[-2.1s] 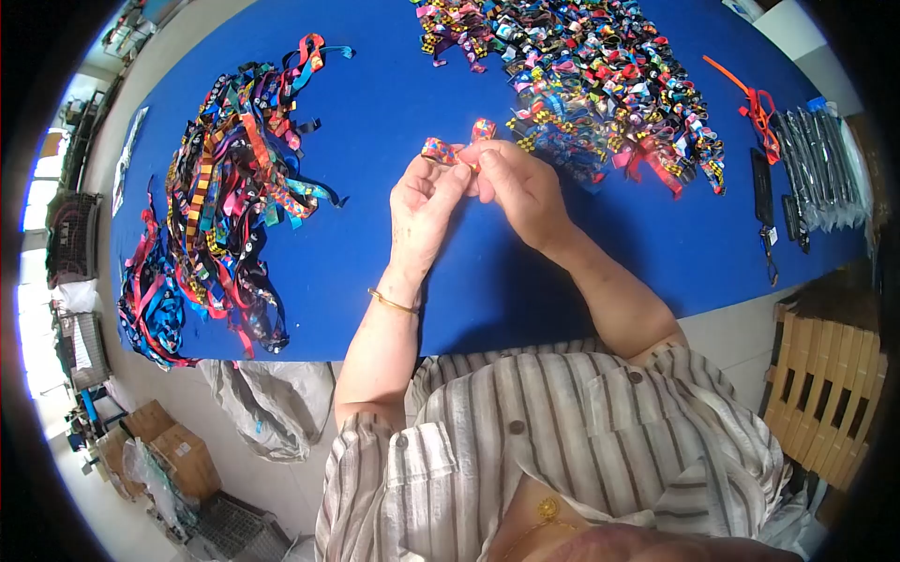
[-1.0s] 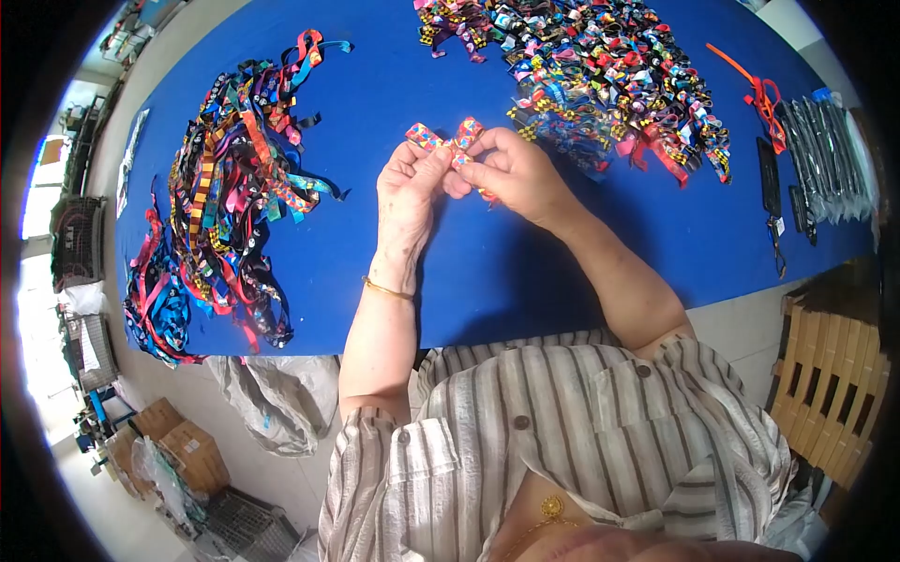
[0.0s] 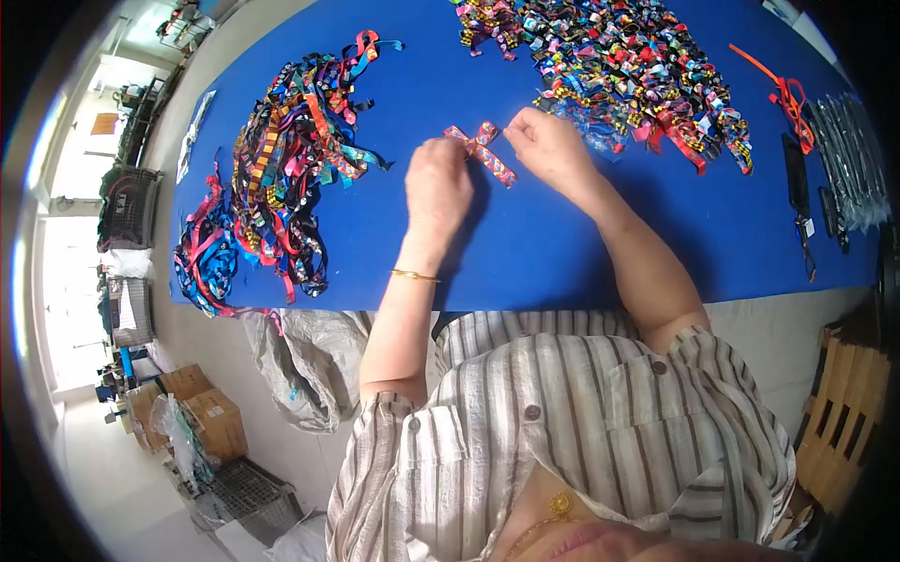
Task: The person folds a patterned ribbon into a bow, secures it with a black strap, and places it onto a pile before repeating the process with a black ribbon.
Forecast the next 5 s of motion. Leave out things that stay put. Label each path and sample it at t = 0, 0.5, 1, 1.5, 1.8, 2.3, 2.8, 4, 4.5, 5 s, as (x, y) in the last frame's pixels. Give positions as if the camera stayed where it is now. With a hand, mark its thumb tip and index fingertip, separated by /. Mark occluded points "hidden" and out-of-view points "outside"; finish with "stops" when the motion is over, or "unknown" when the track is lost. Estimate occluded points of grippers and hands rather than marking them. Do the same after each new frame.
pink patterned ribbon bow: (475, 146) (477, 146) (468, 149) (464, 145) (465, 137) (467, 139) (458, 140) (472, 141) stops
left hand: (457, 150)/(459, 142) (476, 179)/(476, 144) (473, 185)/(465, 154) (445, 200)/(450, 168) (473, 171)/(475, 136) (476, 180)/(474, 142) (474, 184)/(471, 143) (479, 177)/(477, 144) stops
right hand: (507, 130)/(516, 133) (504, 130)/(502, 128) (487, 158)/(474, 142) (484, 161)/(473, 143) (486, 158)/(477, 143) (495, 126)/(489, 119) (459, 127)/(463, 125) (491, 127)/(492, 119) (490, 128)/(499, 124) (484, 129)/(495, 126)

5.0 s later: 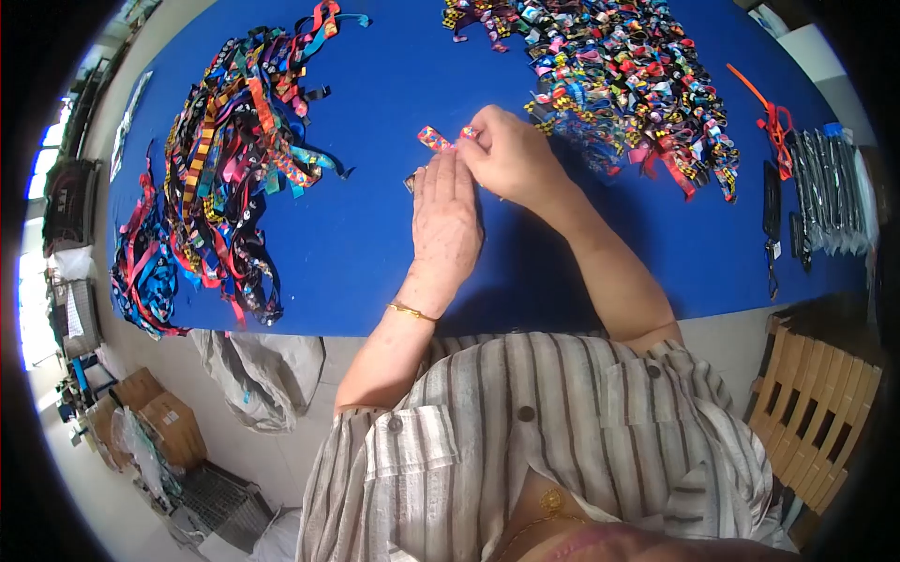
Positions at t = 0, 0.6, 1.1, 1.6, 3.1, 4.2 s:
left hand: (467, 193)/(463, 151) (463, 195)/(461, 153) (467, 197)/(459, 154) (466, 193)/(463, 153) (461, 201)/(452, 158) (444, 193)/(454, 164)
right hand: (471, 139)/(485, 136) (470, 132)/(482, 129) (494, 196)/(497, 195) (492, 182)/(476, 154) (482, 180)/(468, 149) (487, 172)/(470, 149)

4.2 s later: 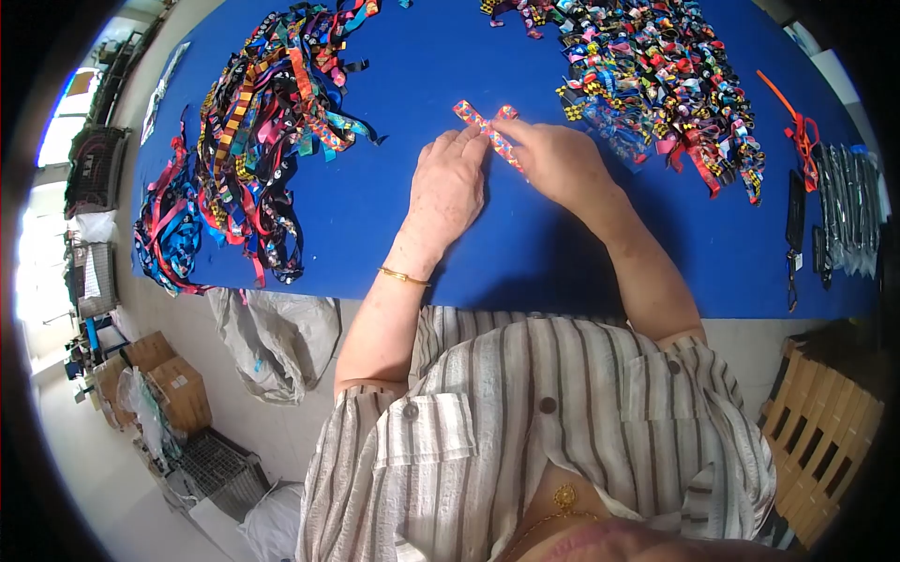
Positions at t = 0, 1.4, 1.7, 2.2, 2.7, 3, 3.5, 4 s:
pink patterned ribbon bow: (487, 126) (491, 126) (492, 131) (490, 136) (514, 32) (522, 11) stops
left hand: (473, 163)/(484, 135) (490, 166)/(494, 125) (441, 131)/(457, 105) (411, 99)/(423, 88) (414, 99)/(426, 90) stops
right hand: (516, 147)/(501, 123) (524, 153)/(532, 153) (541, 107)/(545, 103) (496, 124)/(499, 121) (515, 25)/(523, 19) (525, 1)/outside stops

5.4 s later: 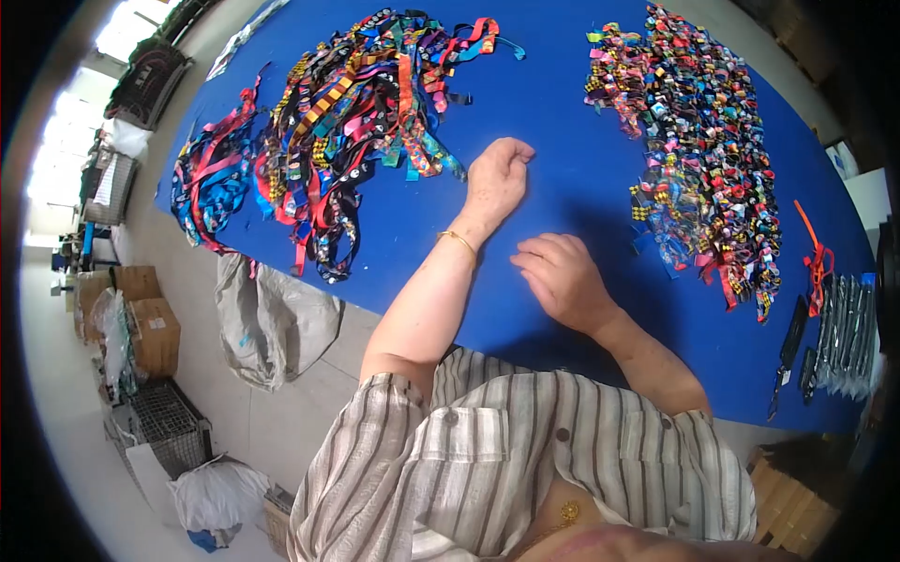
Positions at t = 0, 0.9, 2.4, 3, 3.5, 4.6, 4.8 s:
black ribbon with white skull faces: hidden hidden (378, 112) (334, 90) (417, 124) (509, 221) (505, 235)
left hand: (515, 157)/(526, 151) (528, 158)/(538, 150) (391, 120)/(374, 124) (299, 92)/(306, 86) (415, 177)/(428, 172) (531, 257)/(530, 273) (536, 255)/(563, 252)
right hand: (530, 277)/(521, 260) (535, 278)/(527, 264) (529, 321)/(516, 323) (528, 320)/(518, 322) (532, 315)/(516, 314) (564, 254)/(543, 277) (567, 262)/(548, 296)

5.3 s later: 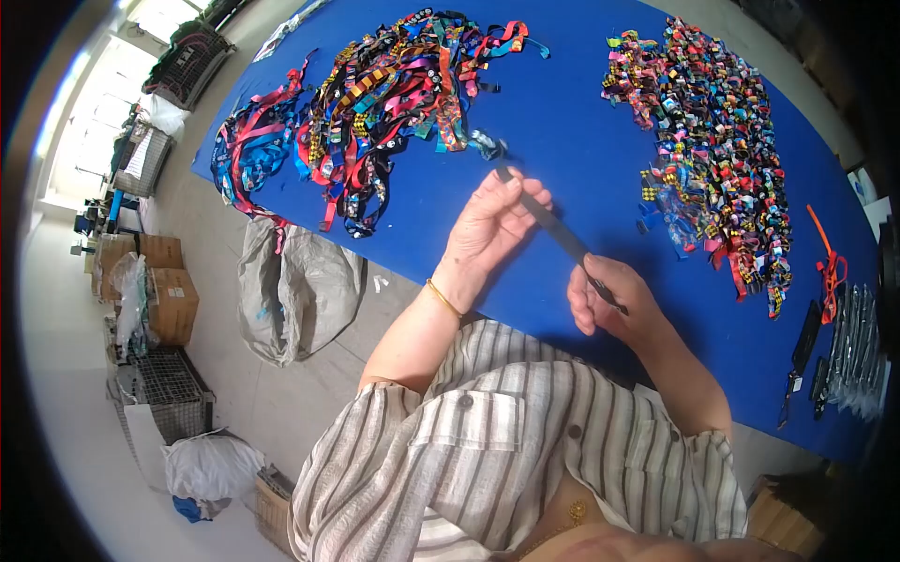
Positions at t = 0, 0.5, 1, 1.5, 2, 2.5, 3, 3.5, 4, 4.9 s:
black ribbon with white skull faces: (532, 205) (534, 218) (580, 243) (606, 255) (606, 252) (600, 250) (599, 252) (611, 255) stops
left hand: (510, 184)/(515, 174) (467, 160)/(483, 155) (487, 178)/(490, 175) (503, 193)/(499, 195) (502, 189)/(495, 187) (494, 189)/(491, 187) (489, 191)/(486, 188) (492, 193)/(493, 187) (487, 208)/(495, 197) (490, 204)/(491, 199)
right hand: (594, 254)/(579, 292) (644, 299)/(632, 331) (671, 313)/(658, 322) (701, 308)/(700, 318) (701, 306)/(703, 319) (699, 306)/(704, 317) (701, 305)/(705, 317) (708, 310)/(723, 307) (708, 312)/(711, 308) (706, 313)/(710, 312)

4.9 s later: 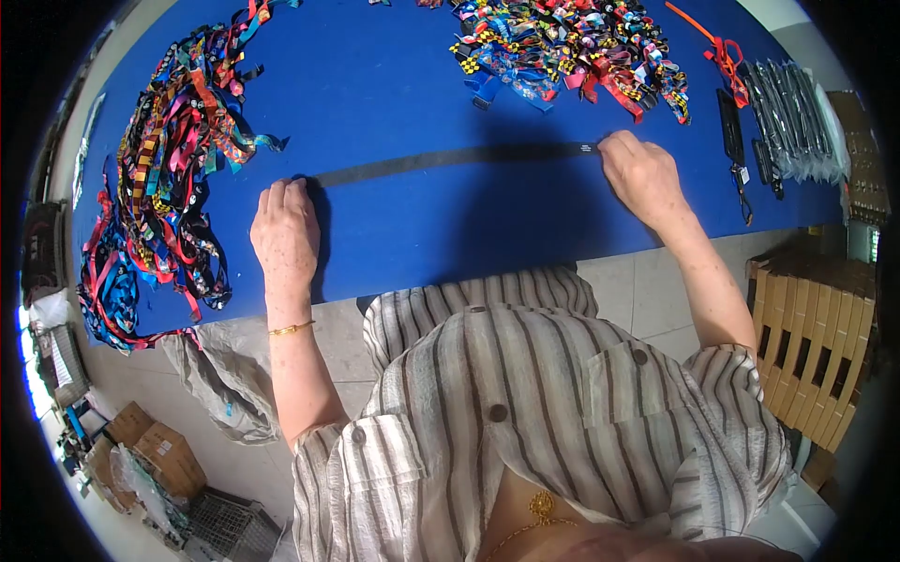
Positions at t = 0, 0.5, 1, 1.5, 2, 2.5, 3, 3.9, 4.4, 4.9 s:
black ribbon with white skull faces: (453, 156) (453, 158) (456, 155) (462, 156) (483, 140) (470, 156) (451, 155) (428, 158) stops
left hand: (300, 190)/(299, 183) (298, 193)/(299, 183) (299, 196)/(299, 184) (297, 198)/(299, 185) (298, 181)/(297, 176) (287, 185)/(290, 182) (297, 193)/(298, 181) (293, 188)/(291, 177) (294, 189)/(290, 175) (345, 175)/(312, 197)
right hand: (608, 154)/(611, 151) (611, 155)/(611, 148) (615, 150)/(616, 145) (616, 154)/(618, 149) (624, 138)/(627, 140) (610, 149)/(615, 146) (601, 151)/(597, 143) (583, 147)/(593, 143) stops

